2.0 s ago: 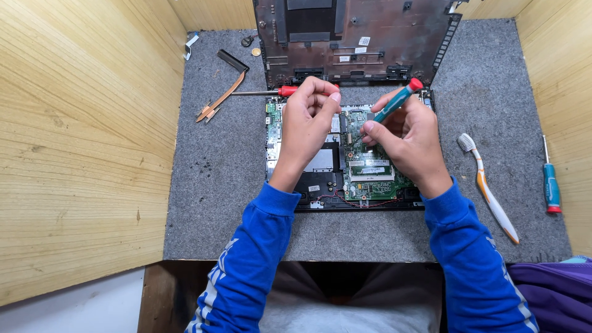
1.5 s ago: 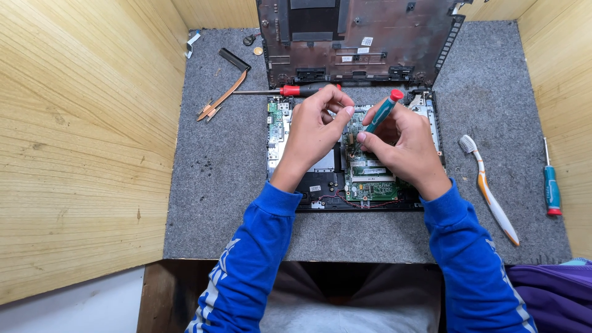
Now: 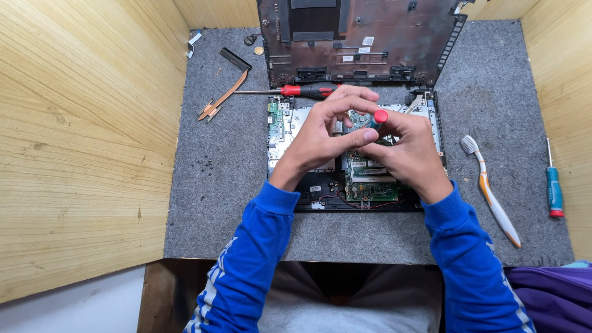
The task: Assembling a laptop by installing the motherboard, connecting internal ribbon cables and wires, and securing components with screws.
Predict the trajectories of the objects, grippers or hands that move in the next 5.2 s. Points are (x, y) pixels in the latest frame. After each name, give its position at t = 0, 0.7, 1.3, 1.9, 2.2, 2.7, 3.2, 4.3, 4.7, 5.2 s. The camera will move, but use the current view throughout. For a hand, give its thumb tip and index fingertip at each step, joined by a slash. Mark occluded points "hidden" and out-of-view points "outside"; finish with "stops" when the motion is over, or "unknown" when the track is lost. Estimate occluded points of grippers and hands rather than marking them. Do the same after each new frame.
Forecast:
teal precision screwdriver with red cap: (376, 125) (371, 118) (377, 118) (372, 120) (364, 111) (369, 120) (373, 118) (369, 120) (372, 118) (399, 100)
left hand: (374, 135)/(381, 111) (369, 122)/(386, 110) (374, 127)/(387, 99) (377, 128)/(376, 107) (372, 118)/(379, 99) (378, 132)/(378, 108) (377, 135)/(365, 116) (381, 133)/(361, 124) (377, 132)/(371, 119) (312, 100)/(315, 82)
right hand: (354, 140)/(358, 130) (355, 139)/(355, 132) (356, 138)/(359, 117) (351, 141)/(367, 130) (353, 137)/(357, 128) (350, 138)/(359, 130) (352, 136)/(365, 133) (360, 139)/(372, 141) (356, 132)/(367, 131) (377, 107)/(397, 111)

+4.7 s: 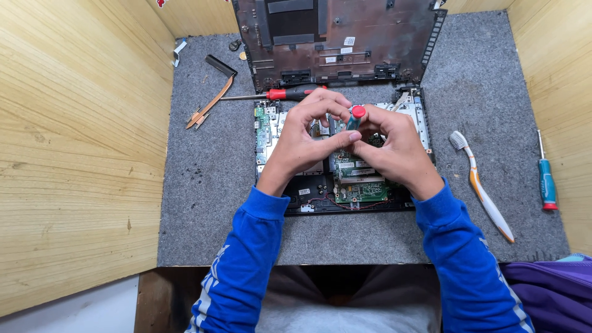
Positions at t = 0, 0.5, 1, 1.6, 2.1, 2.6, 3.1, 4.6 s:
teal precision screwdriver with red cap: (354, 121) (381, 102) (423, 82) (409, 88) (413, 88) (402, 97) (393, 104) (415, 91)
left hand: (358, 135)/(352, 122) (294, 105)/(297, 87) (192, 213)/(181, 202) (188, 206)/(188, 206) (320, 112)/(320, 125) (338, 108)/(342, 124) (338, 109)/(343, 124) (328, 105)/(329, 108)
right hand: (339, 135)/(350, 134) (359, 109)/(379, 113) (401, 85)/(416, 89) (389, 92)/(403, 95) (399, 88)/(402, 83) (384, 99)/(394, 94) (377, 105)/(389, 99) (399, 89)/(406, 84)

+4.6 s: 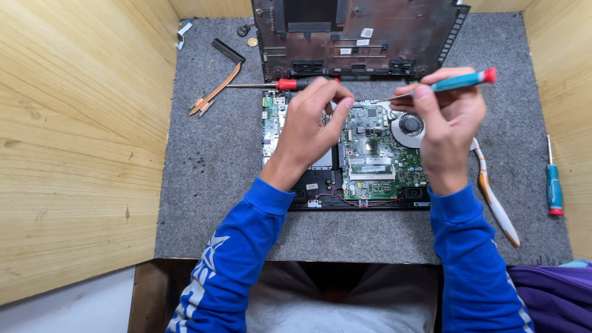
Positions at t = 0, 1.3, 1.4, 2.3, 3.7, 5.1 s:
teal precision screwdriver with red cap: (440, 86) (473, 88) (468, 83) (458, 87) stops
copper heat pipe with black fins: (223, 85) (220, 58) (220, 48) (448, 124) (401, 146) (400, 151)
left hand: (345, 97)/(346, 101) (210, 82)/(208, 76) (211, 71)/(210, 65) (381, 134)/(390, 112) (369, 151)/(372, 136) (372, 153)/(373, 141)
right hand: (423, 84)/(430, 79) (469, 98)/(482, 88) (458, 95)/(477, 78) (485, 79)/(480, 71) (436, 118)/(439, 114) (439, 123)/(437, 108)

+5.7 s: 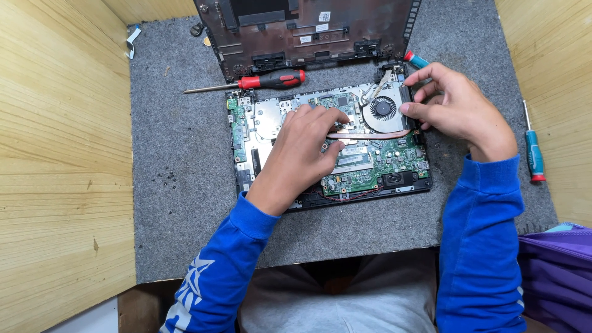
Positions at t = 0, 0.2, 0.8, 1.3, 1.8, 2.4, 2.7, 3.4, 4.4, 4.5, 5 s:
teal precision screwdriver with red cap: (419, 62) (419, 62) (419, 62) (419, 62) (427, 66) (485, 29) (432, 53) (425, 56) (390, 86) (393, 85) (390, 93)
left hand: (341, 144)/(344, 125) (340, 143)/(341, 129) (345, 144)/(349, 132) (346, 144)/(342, 142) (344, 146)/(342, 135) (234, 89)/(237, 87) (175, 157)/(163, 148) (243, 103)/(244, 113) (335, 82)/(342, 102) stops
right hand: (404, 107)/(407, 86) (402, 107)/(408, 86) (402, 108)/(409, 87) (404, 109)/(410, 86) (428, 80)/(431, 70) (480, 44)/(485, 35) (420, 61)/(435, 40) (400, 60)/(418, 49) (362, 90)/(389, 82) (365, 88)/(392, 80) (359, 95)/(380, 88)

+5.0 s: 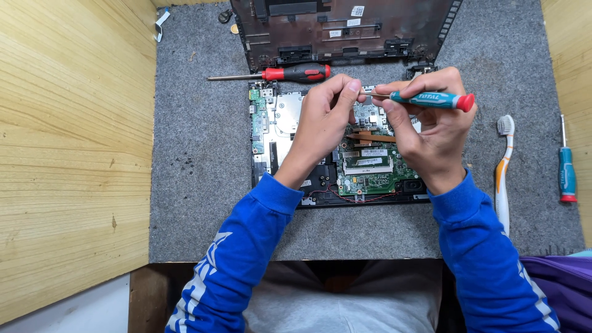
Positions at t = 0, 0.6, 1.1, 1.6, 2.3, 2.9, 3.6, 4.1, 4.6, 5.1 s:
teal precision screwdriver with red cap: (421, 99) (438, 72) (419, 81) (413, 87) (421, 85) (416, 90) (420, 80) (460, 69) (426, 85) (443, 77)
left hand: (359, 82)/(365, 102) (375, 114)/(372, 114) (374, 119)/(368, 115) (385, 117)/(380, 116) (399, 114)/(395, 113) (399, 111)/(402, 102) (399, 102)/(408, 98) (311, 82)/(311, 67) (176, 208)/(167, 200) (238, 116)/(248, 128)
right hand: (384, 97)/(407, 91) (408, 88)/(429, 71) (397, 100)/(412, 83) (379, 105)/(412, 108) (383, 97)/(426, 91) (383, 92)/(434, 94) (394, 97)/(402, 74) (430, 58)/(446, 84) (439, 63)/(427, 75) (454, 62)/(442, 67)

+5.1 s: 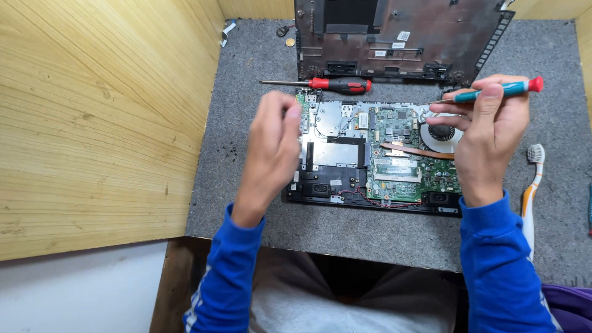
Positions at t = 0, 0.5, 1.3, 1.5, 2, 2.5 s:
teal precision screwdriver with red cap: (481, 94) (467, 104) (455, 109) (454, 106) (451, 111) (440, 117)
left hand: (295, 107)/(300, 120) (387, 101)/(389, 117) (387, 102)/(386, 117) (385, 100)/(383, 116) stops
right hand: (492, 81)/(480, 86) (443, 102)/(466, 98) (430, 108)/(453, 102) (429, 107)/(453, 100) (425, 109)/(448, 103) (413, 116)/(432, 114)

